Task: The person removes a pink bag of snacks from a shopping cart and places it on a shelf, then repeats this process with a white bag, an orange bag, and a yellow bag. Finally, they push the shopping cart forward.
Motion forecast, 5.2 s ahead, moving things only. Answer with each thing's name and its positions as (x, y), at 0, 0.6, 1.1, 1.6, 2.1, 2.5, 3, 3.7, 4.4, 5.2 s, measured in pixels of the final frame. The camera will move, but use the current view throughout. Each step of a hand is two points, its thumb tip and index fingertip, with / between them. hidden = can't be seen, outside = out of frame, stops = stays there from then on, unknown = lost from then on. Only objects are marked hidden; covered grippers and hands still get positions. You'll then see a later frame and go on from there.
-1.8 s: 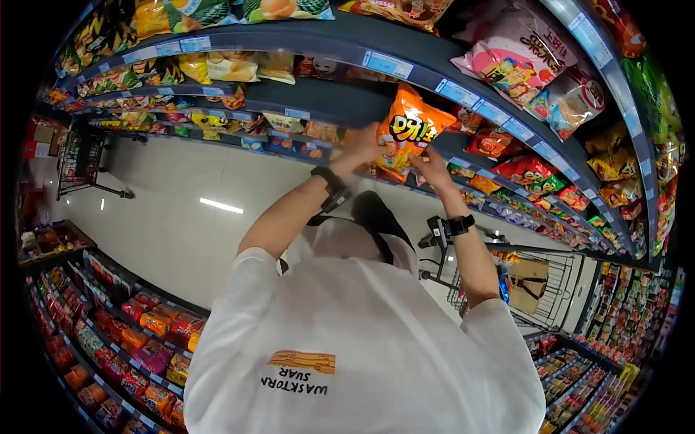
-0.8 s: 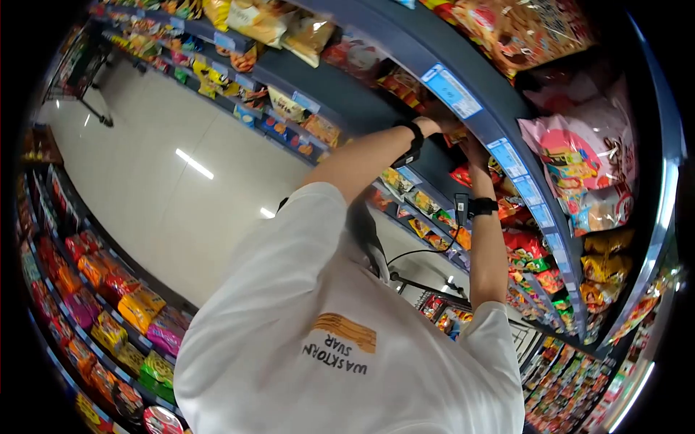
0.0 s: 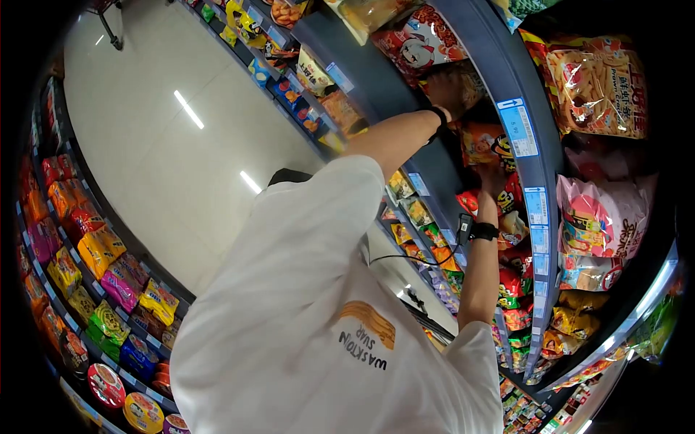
left hand: (466, 105)/(452, 73) (457, 106)/(454, 72) (457, 110)/(452, 83) (454, 109)/(448, 93) (454, 106)/(447, 88) (453, 106)/(449, 86) (474, 141)/(484, 133) (450, 271)/(451, 267) (385, 382)/(384, 379) (419, 356)/(412, 354)
right hand: (480, 162)/(491, 162) (483, 164)/(493, 168) (479, 167)/(492, 169) (483, 169)/(494, 170) (482, 167)/(493, 165) (484, 157)/(496, 152) (490, 153)/(500, 154) (457, 272)/(462, 260) (380, 380)/(380, 375) (406, 371)/(400, 367)

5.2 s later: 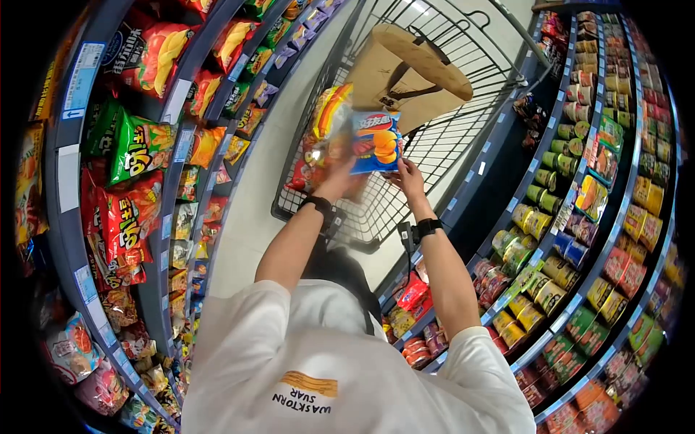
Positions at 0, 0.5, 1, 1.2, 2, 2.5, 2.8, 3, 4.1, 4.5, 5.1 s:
blue chip bag: (375, 142) (381, 164) (352, 308) (313, 364) (274, 404) (284, 399) (255, 381) (223, 384) (43, 300) (43, 291) (38, 276)
left hand: (356, 153)/(358, 157) (367, 188)/(358, 180) (337, 353)/(327, 347) (309, 395)/(288, 385) (282, 421)/(268, 413) (293, 414)/(280, 407) (267, 407)/(245, 394) (241, 412)/(215, 399) unknown
right hand: (398, 159)/(398, 158) (411, 204)/(407, 194) (375, 318)/(361, 303) (338, 374)/(322, 356) (292, 415)/(283, 402) (308, 411)/(298, 398) (290, 387)/(278, 370) (255, 393)/(240, 374) unknown

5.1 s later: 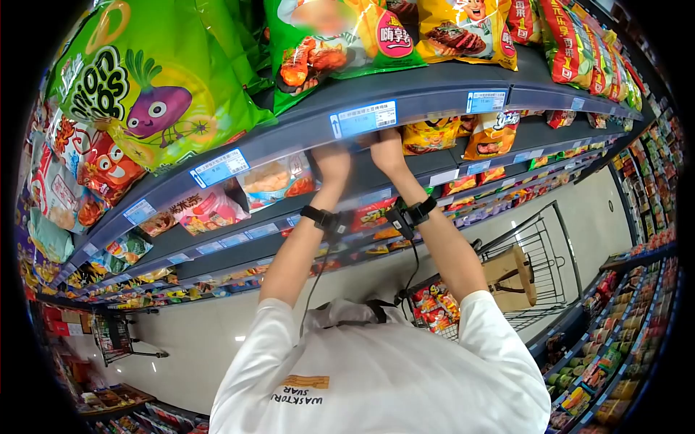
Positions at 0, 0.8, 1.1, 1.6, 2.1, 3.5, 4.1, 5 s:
white and red cartoon snack bag: (471, 315) (471, 315) (471, 315) (471, 315) (471, 315) (477, 338) (424, 364) (294, 397)
left hand: (339, 136)/(335, 132) (410, 321)/(414, 319) (409, 377)/(412, 375) (431, 395)/(433, 391) (475, 336)/(472, 332) (481, 367)/(475, 341) (421, 399)/(416, 381) (284, 415)/(279, 404)
right hand: (366, 133)/(366, 132) (414, 323)/(418, 314) (412, 373)/(414, 368) (435, 393)/(434, 387) (464, 362)/(462, 357) (489, 365)/(493, 351) (444, 400)/(455, 378) (301, 423)/(302, 411)

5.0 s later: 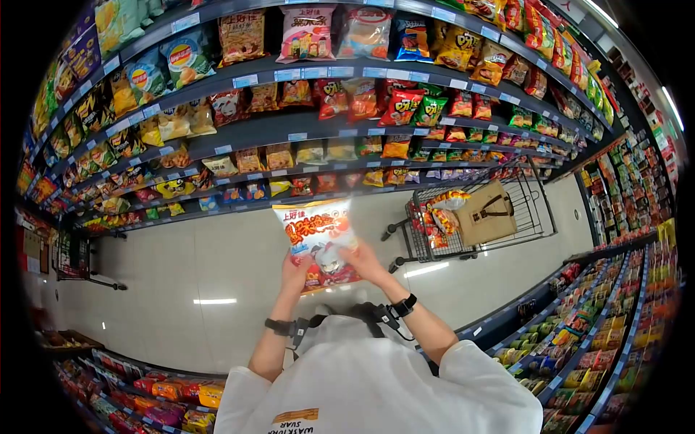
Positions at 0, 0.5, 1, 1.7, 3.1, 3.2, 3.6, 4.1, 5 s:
white and red cartoon snack bag: (319, 244) (325, 240) (316, 234) (253, 171) (226, 121) stops
left hand: (311, 256)/(304, 245) (314, 255)/(308, 244) (308, 249)/(298, 236) (232, 186)/(229, 175) (208, 127)/(203, 124) (208, 135)/(207, 133) (283, 189)/(285, 194) (390, 279)/(388, 280) (458, 210)/(455, 210)
right hand: (341, 251)/(340, 238) (342, 247)/(342, 237) (336, 239)/(334, 227) (260, 182)/(264, 175) (241, 128)/(248, 118) (249, 137)/(254, 127) (288, 196)/(289, 191) (391, 278)/(390, 276) (462, 232)/(460, 233)

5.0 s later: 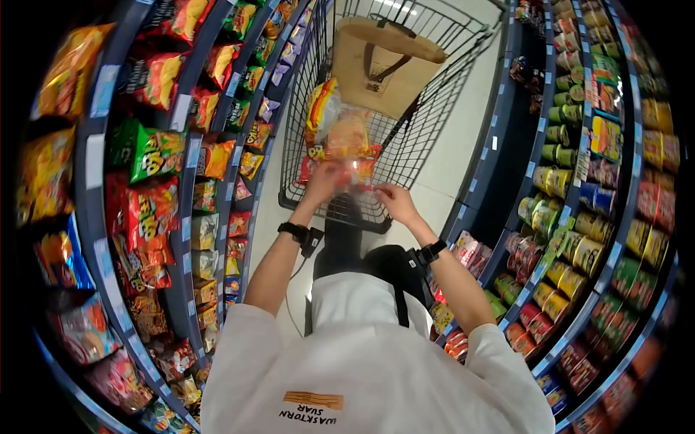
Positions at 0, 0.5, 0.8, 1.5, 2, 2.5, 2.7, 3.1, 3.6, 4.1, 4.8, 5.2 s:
yellow prawn cracker bag: (350, 135) (347, 138) (351, 150) (368, 236) (320, 329) (284, 388) (283, 392) (278, 391) (253, 372) (224, 368) (174, 335) hidden
left hand: (341, 170)/(337, 163) (334, 150)/(325, 148) (336, 148)/(334, 156) (380, 294)/(366, 267) outside outside outside outside (280, 397)/(280, 394) (237, 396)/(230, 387) (176, 357)/(172, 354) (175, 336)/(171, 335)
right hand: (377, 189)/(376, 186) (356, 131)/(365, 129) (367, 143)/(369, 142) (411, 264)/(408, 227) (360, 376)/(345, 351) (314, 419)/(301, 403) (311, 422)/(298, 406) (305, 421)/(289, 406) (277, 403)/(254, 381) (234, 384)/(221, 371) (172, 342)/(163, 333) (168, 326)/(162, 315)

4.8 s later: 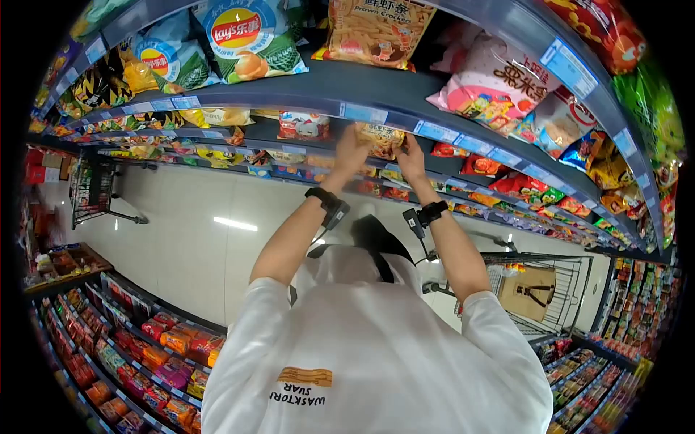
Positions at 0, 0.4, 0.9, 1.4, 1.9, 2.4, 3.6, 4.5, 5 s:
left hand: (369, 141)/(362, 129) (359, 130)/(354, 120) (357, 134)/(353, 125) (350, 132)/(348, 124) (349, 133)/(350, 127) (362, 143)/(363, 150) (492, 325)/(491, 324) (482, 300)/(480, 294) (482, 303)/(476, 298)
right hand: (393, 145)/(401, 131) (390, 133)/(396, 125) (393, 148)/(389, 151) (393, 136)/(387, 136) (390, 141)/(386, 136) (396, 163)/(393, 154) (493, 343)/(493, 338) (488, 303)/(480, 308) (479, 304)/(472, 304)

